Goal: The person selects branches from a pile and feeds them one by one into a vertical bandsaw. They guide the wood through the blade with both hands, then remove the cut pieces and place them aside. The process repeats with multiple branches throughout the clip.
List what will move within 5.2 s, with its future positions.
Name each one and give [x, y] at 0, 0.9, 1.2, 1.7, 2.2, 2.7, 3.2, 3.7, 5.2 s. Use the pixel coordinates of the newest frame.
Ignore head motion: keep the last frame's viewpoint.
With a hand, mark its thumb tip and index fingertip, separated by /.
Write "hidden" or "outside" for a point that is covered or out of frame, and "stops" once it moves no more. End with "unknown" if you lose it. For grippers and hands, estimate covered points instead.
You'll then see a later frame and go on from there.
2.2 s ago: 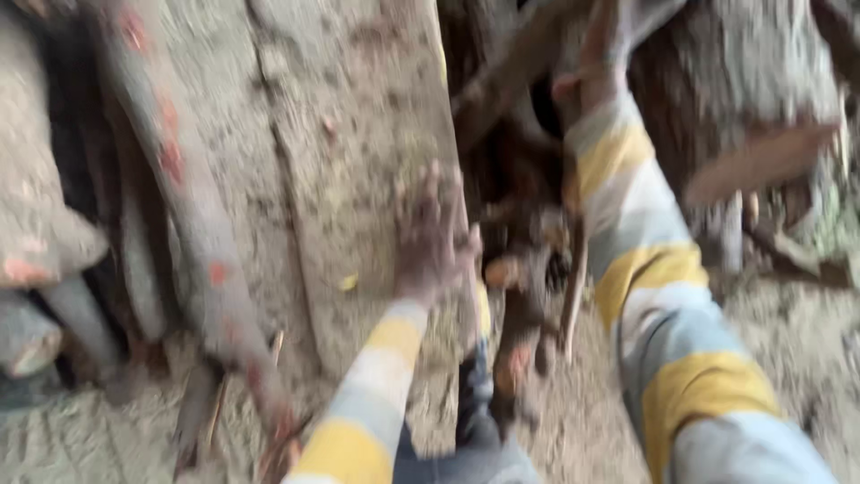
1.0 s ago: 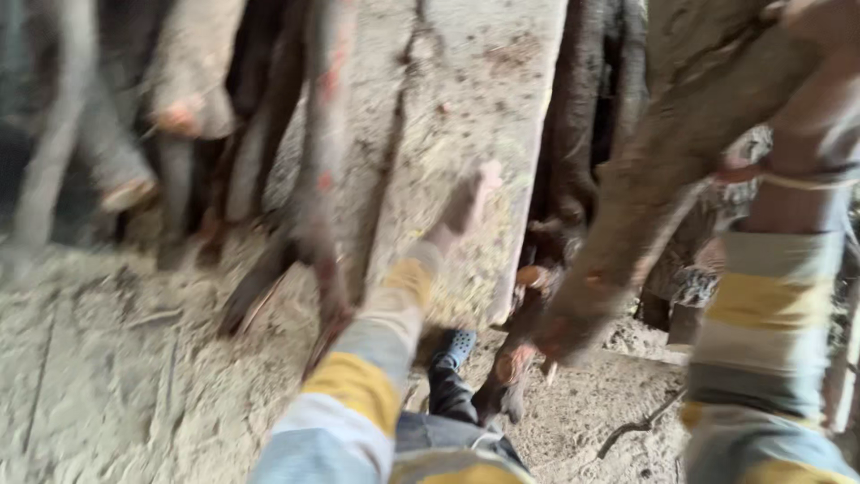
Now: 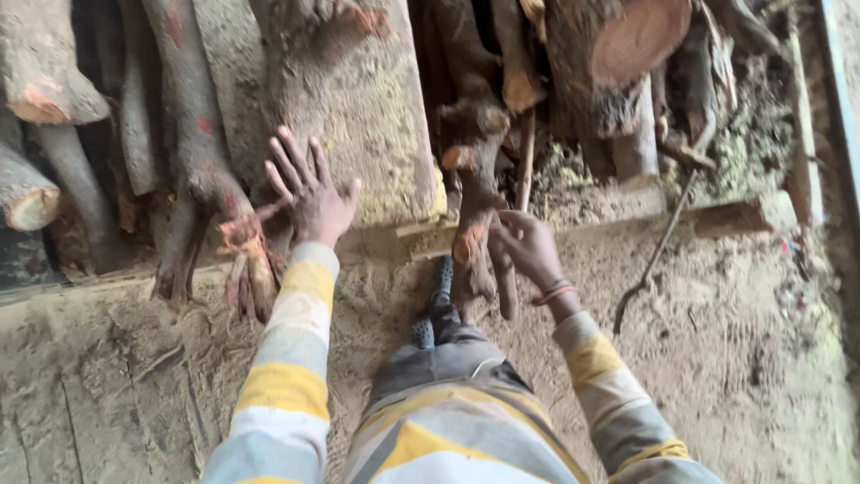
thick knobby log: [473, 114] [483, 180] [520, 189] [531, 152] outside outside outside outside hidden
left hand: [359, 182]/[309, 136] [531, 327]/[468, 307] [562, 345]/[507, 335] [586, 366]/[549, 357] outside [360, 354]/[333, 348] [336, 370]/[325, 353] outside outside
right hand: [493, 230]/[500, 215] [545, 250]/[537, 242] [542, 275]/[545, 265] [559, 264]/[543, 268] outside [472, 187]/[461, 194] [461, 92]/[449, 101] outside outside

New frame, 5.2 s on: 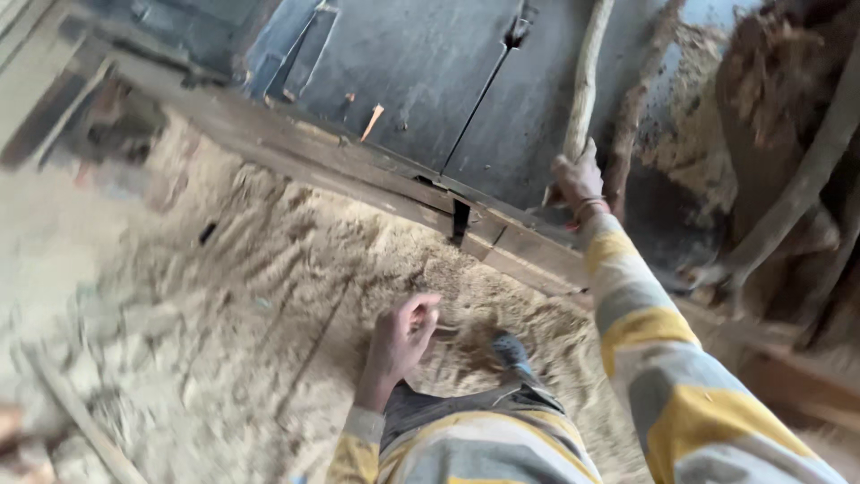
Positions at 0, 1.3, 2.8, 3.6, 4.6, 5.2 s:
thin pale branch: [586, 74] [532, 199] [506, 165] [533, 157] [550, 116] [538, 111]
left hand: [440, 312]/[441, 298] [450, 362]/[462, 328] [452, 313]/[454, 287] [468, 245]/[469, 245] [508, 176]/[513, 163] [517, 144]/[503, 122]
right hand: [556, 162]/[586, 139] [477, 308]/[523, 290] [474, 264]/[509, 241] [490, 221]/[517, 204] [510, 246]/[529, 222] [569, 244]/[569, 233]

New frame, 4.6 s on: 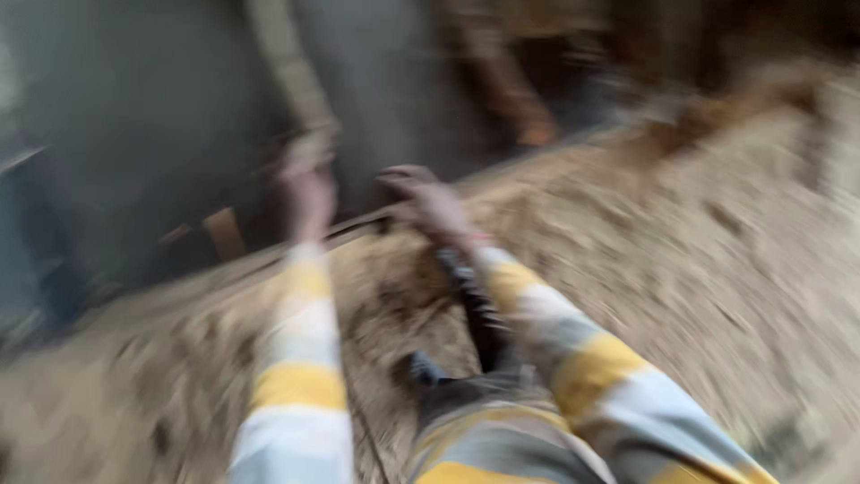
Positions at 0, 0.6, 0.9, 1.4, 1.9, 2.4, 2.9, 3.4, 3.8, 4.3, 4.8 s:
thin pale branch: [289, 67] [290, 60] [276, 44] [276, 44] hidden hidden hidden hidden hidden hidden hidden
brown branch with orange cut end: [500, 74] [500, 74] [471, 34] [396, 100] [386, 222] [375, 236] [390, 287] [352, 303] [353, 247] [338, 184] [292, 154]
left hand: [323, 151]/[315, 134] [309, 105]/[278, 95] [314, 122]/[256, 112] [377, 262]/[381, 236] [424, 378]/[393, 317] [399, 394]/[374, 335] [438, 440]/[405, 380] [458, 462]/[398, 374] [432, 344]/[392, 287] [408, 278]/[368, 226] [350, 238]/[316, 191]
right hand: [385, 210]/[380, 172] [429, 160]/[421, 150] [488, 109]/[506, 51] [406, 212]/[404, 191] [414, 333]/[401, 318] [366, 364]/[359, 349] [382, 475]/[370, 428] [415, 412]/[415, 406] [400, 379]/[380, 339] [393, 262]/[382, 267] [360, 207]/[345, 214]

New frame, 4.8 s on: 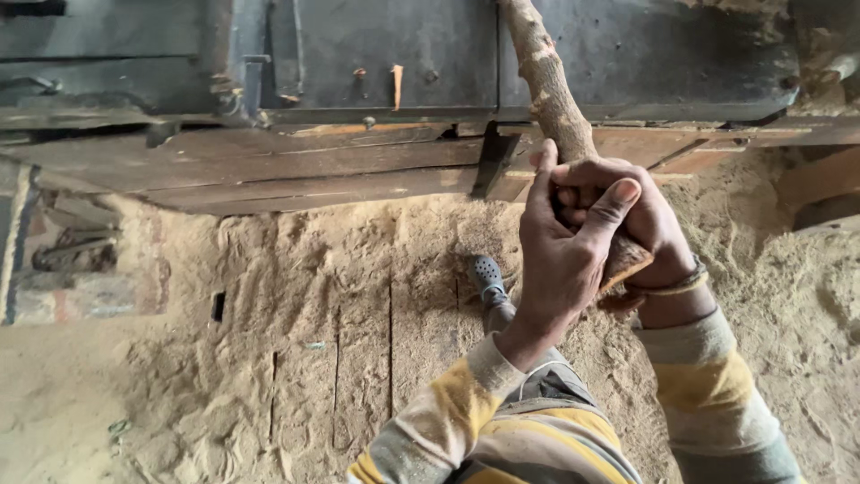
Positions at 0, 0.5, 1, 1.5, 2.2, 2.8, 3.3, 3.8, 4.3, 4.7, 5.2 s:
brown branch with orange cut end: [554, 101] [522, 67] [516, 22] outside [490, 12] [514, 73] [525, 61] [530, 4] [521, 46] [518, 40] hidden
left hand: [621, 188]/[556, 142] [558, 144]/[508, 98] [537, 83]/[511, 61] [515, 26]/[504, 21] [532, 146]/[509, 103] [562, 266]/[522, 193] [564, 231]/[549, 196] [552, 148]/[534, 129] [520, 180]/[500, 145] [518, 151]/[491, 116] [592, 152]/[590, 127]
right hand: [589, 173]/[559, 176] [528, 130]/[506, 143] [521, 83]/[497, 98] [499, 14]/[478, 32] [519, 108]/[498, 117] [532, 189]/[550, 161] [535, 165]/[559, 122] [528, 73]/[549, 30] [512, 135]/[537, 108] [535, 152]/[539, 139] [780, 145]/[828, 126]

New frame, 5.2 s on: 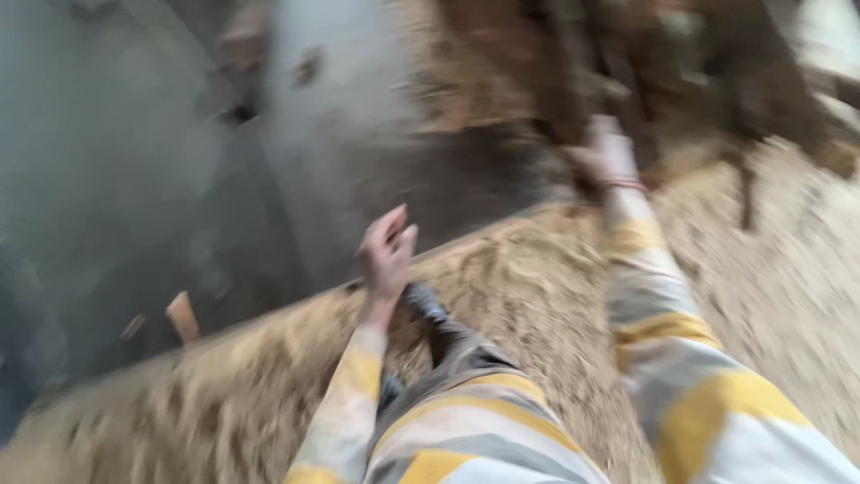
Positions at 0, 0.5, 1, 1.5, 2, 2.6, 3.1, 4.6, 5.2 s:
curved grey branch with forked end: [585, 74] [529, 65] [501, 82] [399, 122] [350, 198] [312, 191] [302, 161] [327, 256] [319, 203]
left hand: [410, 226]/[400, 205] [467, 211]/[467, 202] [495, 234]/[489, 212] [523, 295]/[523, 285] [445, 379]/[429, 362] [369, 366]/[365, 363] [357, 310]/[356, 312] [398, 415]/[379, 383] [381, 334]/[359, 302]
right hand: [556, 154]/[583, 125] [464, 174]/[479, 177] [469, 178]/[473, 180] [475, 255]/[483, 230] [378, 332]/[381, 322] [319, 317]/[325, 319] [308, 262]/[313, 267] [366, 323]/[370, 323] [357, 250]/[359, 256]

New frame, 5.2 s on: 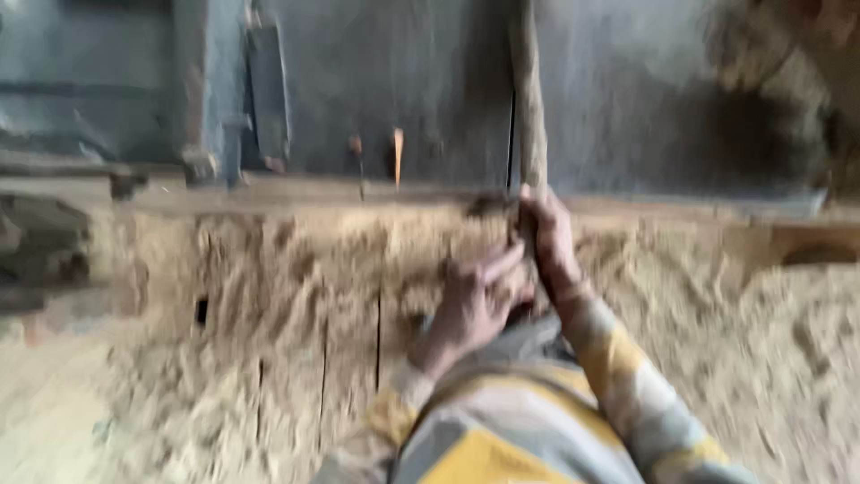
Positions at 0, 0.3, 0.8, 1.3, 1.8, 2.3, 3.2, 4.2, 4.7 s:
curved grey branch with forked end: [532, 128] [536, 108] [527, 65] [521, 57] [504, 28] hidden hidden hidden hidden
short straight grey branch piece: hidden hidden outside outside outside [623, 67] [518, 77] [519, 20] [492, 2]
left hand: [530, 289]/[519, 247] [528, 244]/[520, 207] [514, 157]/[501, 127] [501, 141]/[487, 109] [493, 85]/[462, 78] [516, 171]/[515, 141] [485, 195]/[484, 191] [508, 68]/[490, 68] [483, 37]/[466, 46]
right hand: [526, 191]/[523, 198] [525, 154]/[524, 164] [528, 70]/[517, 92] [696, 26]/outside [634, 67]/[652, 41] [552, 176]/[618, 119] [496, 175]/[529, 111] [561, 131]/[576, 100] [537, 148]/[555, 110]

